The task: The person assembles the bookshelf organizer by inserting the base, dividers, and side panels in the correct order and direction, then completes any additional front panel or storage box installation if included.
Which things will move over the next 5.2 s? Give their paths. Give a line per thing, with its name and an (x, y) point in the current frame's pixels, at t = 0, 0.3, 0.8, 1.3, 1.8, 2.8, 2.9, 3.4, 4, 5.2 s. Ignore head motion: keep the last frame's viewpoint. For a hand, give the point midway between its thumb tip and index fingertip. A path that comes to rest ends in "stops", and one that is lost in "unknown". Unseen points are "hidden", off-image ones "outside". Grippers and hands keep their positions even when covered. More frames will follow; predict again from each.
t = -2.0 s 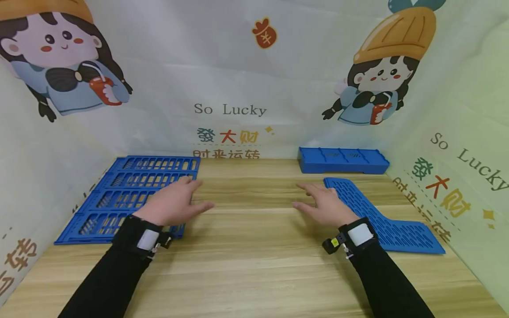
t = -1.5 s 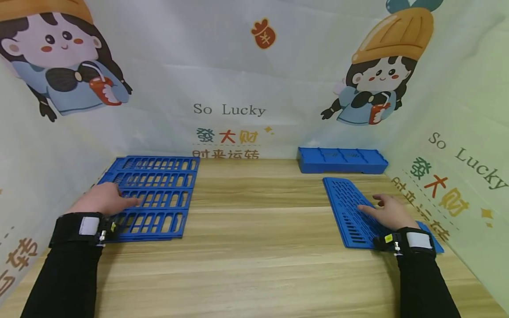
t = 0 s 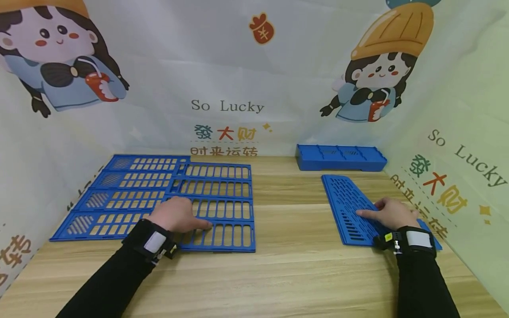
blue slotted rectangular base panel: (210, 201) (225, 211) (231, 220) (232, 221) (236, 229) (238, 234) stops
blue L-shaped perforated divider: (360, 211) (359, 211) (360, 209) (342, 190) (312, 161) (306, 164) (307, 164) (293, 164) (295, 162) (231, 161)
left hand: (197, 221) (214, 233) (224, 217) (228, 223) (232, 234) unknown
right hand: (355, 207) (355, 207) (356, 203) (340, 180) (314, 157) (308, 160) (308, 160) (299, 172) (320, 167) (278, 179)

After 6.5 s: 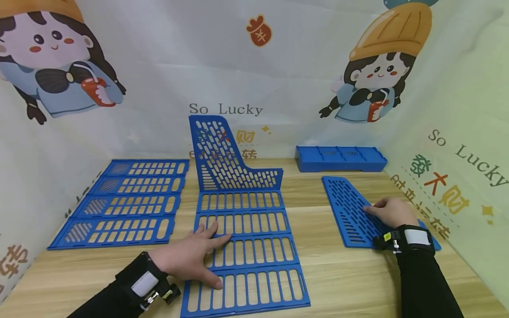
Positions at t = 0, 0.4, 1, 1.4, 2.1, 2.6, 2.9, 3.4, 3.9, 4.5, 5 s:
blue L-shaped perforated divider: (360, 213) (359, 214) (358, 214) (359, 214) (357, 210) (346, 201) (334, 193) (320, 184) (316, 184) (316, 184) (303, 187)
right hand: (356, 207) (356, 207) (357, 213) (356, 214) (354, 212) (340, 191) (336, 182) (326, 179) (323, 179) (321, 180) (307, 182)

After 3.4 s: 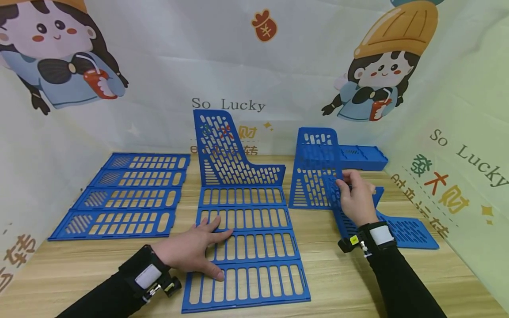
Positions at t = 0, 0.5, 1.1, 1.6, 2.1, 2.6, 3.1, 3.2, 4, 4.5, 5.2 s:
blue L-shaped perforated divider: (324, 179) (321, 179) (320, 179) (306, 181) (306, 179) (293, 178) (268, 182) (262, 179) (261, 180) (256, 179) (239, 178)
right hand: (327, 176) (323, 176) (321, 177) (308, 179) (339, 185) (331, 188) (314, 187) (312, 188) (309, 196) (303, 195) (290, 195)

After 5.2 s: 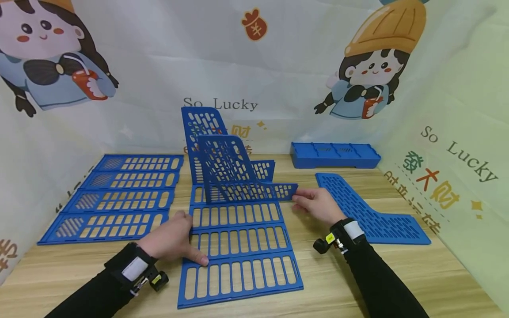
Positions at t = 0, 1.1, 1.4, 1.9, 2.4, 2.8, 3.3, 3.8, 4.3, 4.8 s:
blue slotted rectangular base panel: (238, 230) (236, 231) (236, 229) (241, 217) stops
blue L-shaped perforated divider: (210, 139) (210, 139) (210, 139) (227, 141) (232, 142) stops
blue L-shaped perforated divider: (233, 178) (217, 178) (217, 176) (222, 166) stops
blue L-shaped perforated divider: (354, 208) (354, 208) (354, 208) (352, 208) (354, 203) (340, 189) (319, 181) stops
left hand: (200, 234) (217, 245) (218, 243) (221, 232) (226, 252) stops
right hand: (284, 194) (271, 193) (279, 190) (350, 203) (348, 203) (338, 176) (321, 174) (317, 174) stops

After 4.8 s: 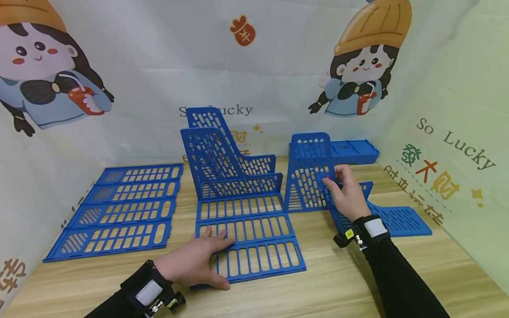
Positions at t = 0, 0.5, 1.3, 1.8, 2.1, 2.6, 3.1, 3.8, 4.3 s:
blue slotted rectangular base panel: (243, 220) (243, 220) (242, 220) (243, 219) (242, 220) (246, 213) (247, 207) stops
blue L-shaped perforated divider: (229, 148) (229, 148) (229, 148) (229, 148) (229, 148) (236, 142) (239, 138) stops
blue L-shaped perforated divider: (222, 170) (222, 170) (222, 170) (222, 170) (222, 170) (234, 158) (238, 154) stops
blue L-shaped perforated divider: (317, 182) (297, 186) (284, 186) (233, 190) (222, 190) (226, 183) (230, 177) (238, 173) (238, 173)
blue L-shaped perforated divider: (371, 213) (371, 213) (371, 213) (371, 213) (371, 213) (351, 205) (353, 204) (345, 193) (326, 183)
left hand: (229, 255) (229, 254) (219, 252) (223, 256) (224, 255) (226, 248) (222, 248) (218, 240) (214, 245)
right hand: (317, 176) (297, 184) (327, 200) (289, 203) (279, 202) (345, 197) (351, 205) (340, 180) (323, 180)

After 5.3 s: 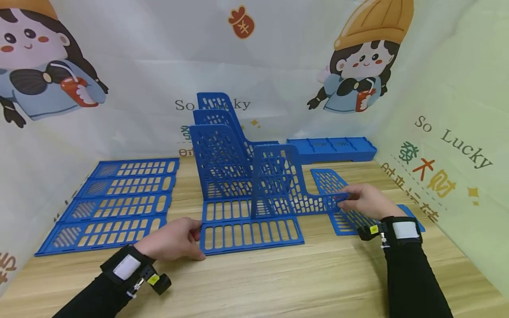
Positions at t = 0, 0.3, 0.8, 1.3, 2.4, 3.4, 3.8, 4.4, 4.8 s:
blue L-shaped perforated divider: (283, 190) (280, 193) (234, 190) (227, 194) (226, 186) stops
blue L-shaped perforated divider: (348, 208) (348, 208) (348, 208) (348, 208) hidden (336, 193) (336, 192) (335, 201) (284, 207)
left hand: (202, 243) (199, 244) (200, 242) (200, 232) (203, 223) (200, 225) stops
right hand: (323, 200) (321, 202) (291, 205) (286, 207) unknown

